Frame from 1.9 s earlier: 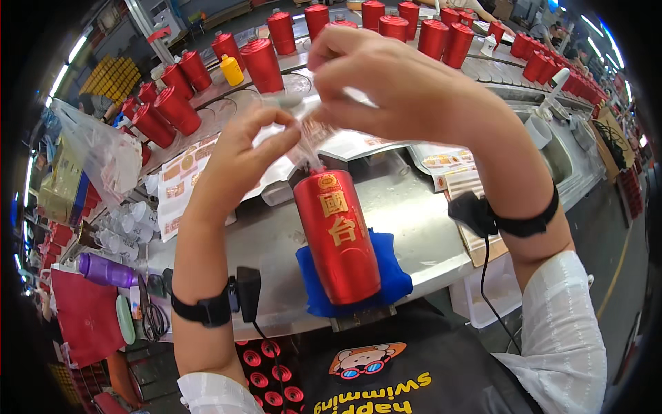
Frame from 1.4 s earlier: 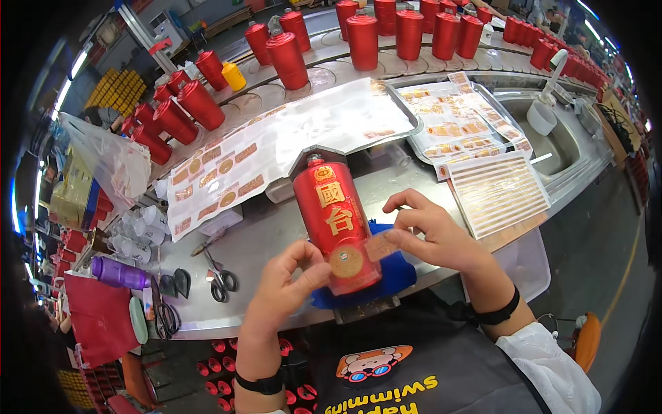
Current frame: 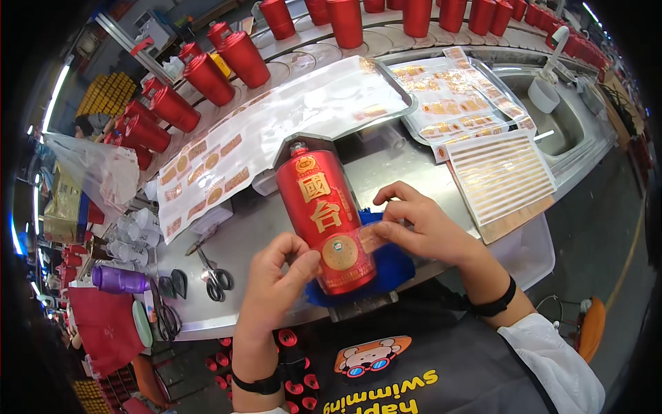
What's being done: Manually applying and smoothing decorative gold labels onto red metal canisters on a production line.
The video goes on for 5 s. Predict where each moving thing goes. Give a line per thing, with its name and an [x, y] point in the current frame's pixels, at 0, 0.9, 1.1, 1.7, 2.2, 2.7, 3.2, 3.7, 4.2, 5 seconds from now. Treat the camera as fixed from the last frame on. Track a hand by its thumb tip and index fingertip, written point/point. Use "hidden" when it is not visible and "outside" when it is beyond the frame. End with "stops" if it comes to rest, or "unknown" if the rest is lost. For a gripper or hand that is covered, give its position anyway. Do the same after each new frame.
left hand: [315, 255]/[309, 263] [316, 256]/[308, 263] [317, 256]/[307, 262] [319, 259]/[306, 263] [330, 259]/[295, 229] [337, 260]/[293, 223] [335, 260]/[293, 222] [333, 266]/[296, 222] [340, 275]/[294, 225] [316, 253]/[303, 219]
right hand: [380, 235]/[387, 230] [378, 232]/[386, 228] [385, 224]/[383, 214] [374, 275]/[355, 243] [377, 275]/[358, 247] [383, 283]/[363, 262] [387, 287]/[367, 271] [378, 283]/[357, 269] [374, 286]/[352, 258] [390, 271]/[363, 246]

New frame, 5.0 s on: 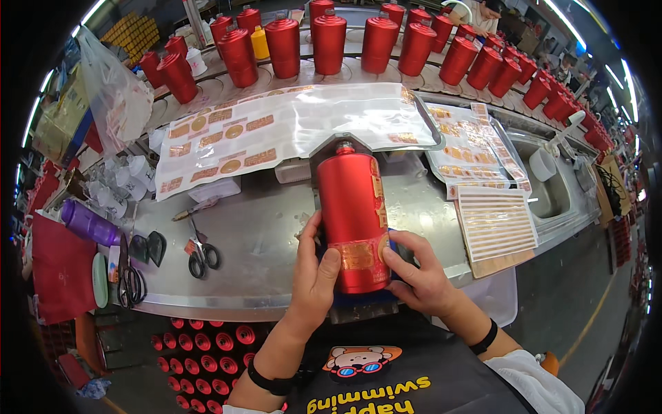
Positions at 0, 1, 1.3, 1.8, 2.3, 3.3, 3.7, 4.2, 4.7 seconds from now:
left hand: [334, 249]/[320, 215] [331, 244]/[324, 219] [345, 245]/[331, 217] [357, 244]/[330, 213] [367, 245]/[324, 208] [383, 294]/[324, 221] [351, 273]/[316, 217] [352, 247]/[325, 211] [321, 259]/[314, 212]

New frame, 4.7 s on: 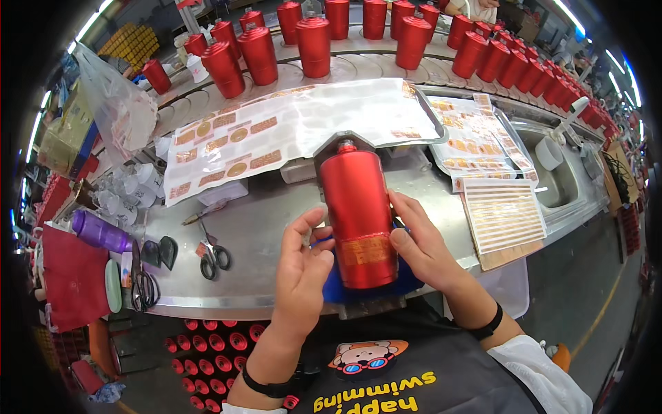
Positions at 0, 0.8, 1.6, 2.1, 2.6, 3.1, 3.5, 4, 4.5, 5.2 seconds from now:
gold label strip with round medallion: [367, 248] [365, 250] [364, 250] [364, 250] [361, 252] [363, 253] [354, 253] stops
left hand: [328, 256]/[320, 211] [321, 243]/[321, 212] [318, 244]/[321, 216] [339, 265]/[329, 247] [336, 258]/[326, 255] [340, 260]/[331, 257] [334, 257]/[324, 255] [329, 257]/[320, 256] [327, 251]/[319, 252] [336, 250]/[325, 246]
right hand: [391, 235]/[390, 191] [390, 236]/[388, 193] [392, 236]/[388, 194] [391, 238]/[387, 197] [393, 238]/[387, 201] [385, 242]/[389, 199] [365, 249]/[385, 195] [381, 238]/[383, 196] [377, 241]/[384, 195] [373, 246]/[387, 195]

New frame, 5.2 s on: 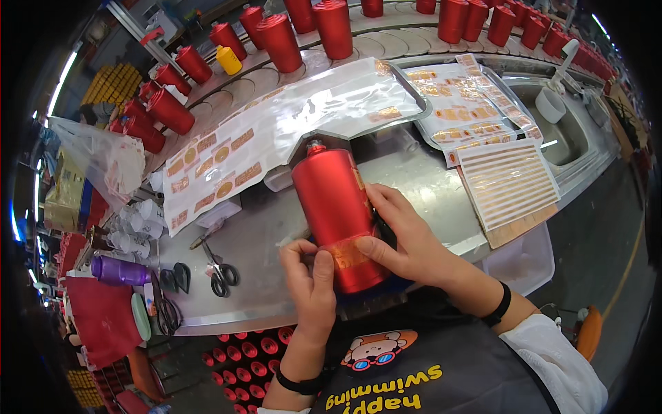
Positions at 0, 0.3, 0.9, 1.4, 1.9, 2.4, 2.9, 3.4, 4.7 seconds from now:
gold label strip with round medallion: [346, 253] [349, 251] [351, 249] [356, 246] [346, 249] [352, 248] [363, 244] [364, 244] [340, 251]
dark green scraper: [384, 230] [384, 231] [387, 227] [382, 241] [376, 258] [366, 177] [386, 232] [386, 232] [405, 220]
left hand: [325, 253]/[317, 249] [336, 254]/[308, 226] [355, 281]/[322, 244] [369, 278]/[312, 241] [372, 277]/[316, 238] [361, 276]/[309, 239] [356, 284]/[334, 251] [362, 283]/[334, 247] [366, 284]/[307, 238]
right hand: [359, 245]/[371, 187] [359, 246]/[371, 187] [364, 243]/[369, 183] [376, 232]/[380, 179] [371, 257]/[366, 245] [358, 210]/[360, 192] [379, 223]/[382, 218] [379, 222]/[382, 214] [404, 215]/[399, 194]

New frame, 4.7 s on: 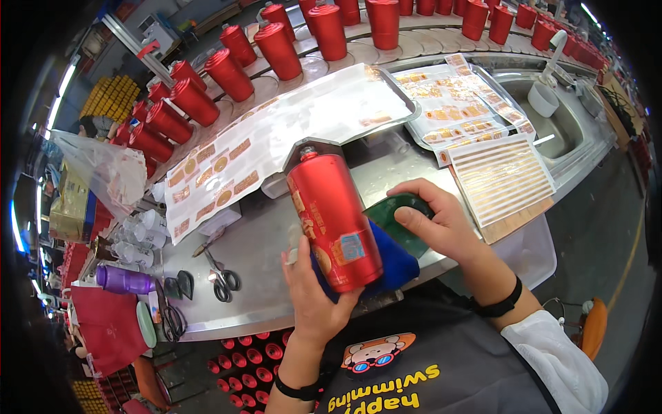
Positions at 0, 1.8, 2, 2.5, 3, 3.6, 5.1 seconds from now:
gold label strip with round medallion: [336, 253] [346, 249] [349, 249] stops
dark green scraper: [397, 219] hidden hidden hidden hidden hidden [387, 242]
left hand: [362, 284]/[303, 241] [322, 262]/[318, 242] [322, 261]/[314, 239] [335, 244]/[307, 218] [336, 245]/[303, 212] [338, 244]/[300, 211] [383, 284]/[319, 227]
right hand: [395, 215]/[390, 195] [373, 235]/[380, 231] [376, 238]/[385, 234] [378, 234]/[386, 235] [372, 234]/[382, 232] [369, 237]/[382, 238] [384, 230]/[378, 215]

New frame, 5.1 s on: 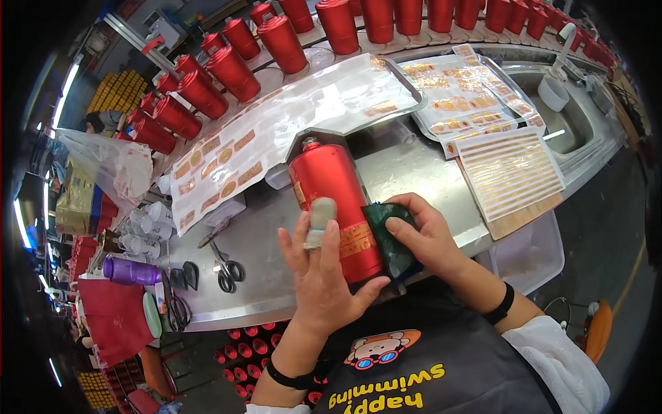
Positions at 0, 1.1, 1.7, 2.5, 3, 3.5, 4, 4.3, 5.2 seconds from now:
gold label strip with round medallion: [354, 239] [350, 243] [359, 241] [339, 244] [350, 239] [349, 241] [343, 244] [346, 242] [347, 240]
dark green scraper: [390, 235] [382, 259] [405, 220] [355, 257] [398, 214] [370, 294] [381, 281] [363, 238] [358, 230]
left hand: [385, 278]/[320, 219] [332, 239]/[288, 200] [378, 270]/[352, 226] [356, 275]/[308, 235] [370, 275]/[354, 245] [358, 275]/[300, 247] [362, 273]/[298, 239] [365, 272]/[299, 235] [374, 266]/[311, 225]
right hand: [388, 223]/[382, 207] [398, 270]/[389, 261] [403, 209]/[392, 210] [387, 279]/[373, 266] [390, 225]/[389, 212] [388, 281]/[364, 275] [388, 277]/[367, 266] [369, 262]/[360, 248] [358, 223]/[358, 206]

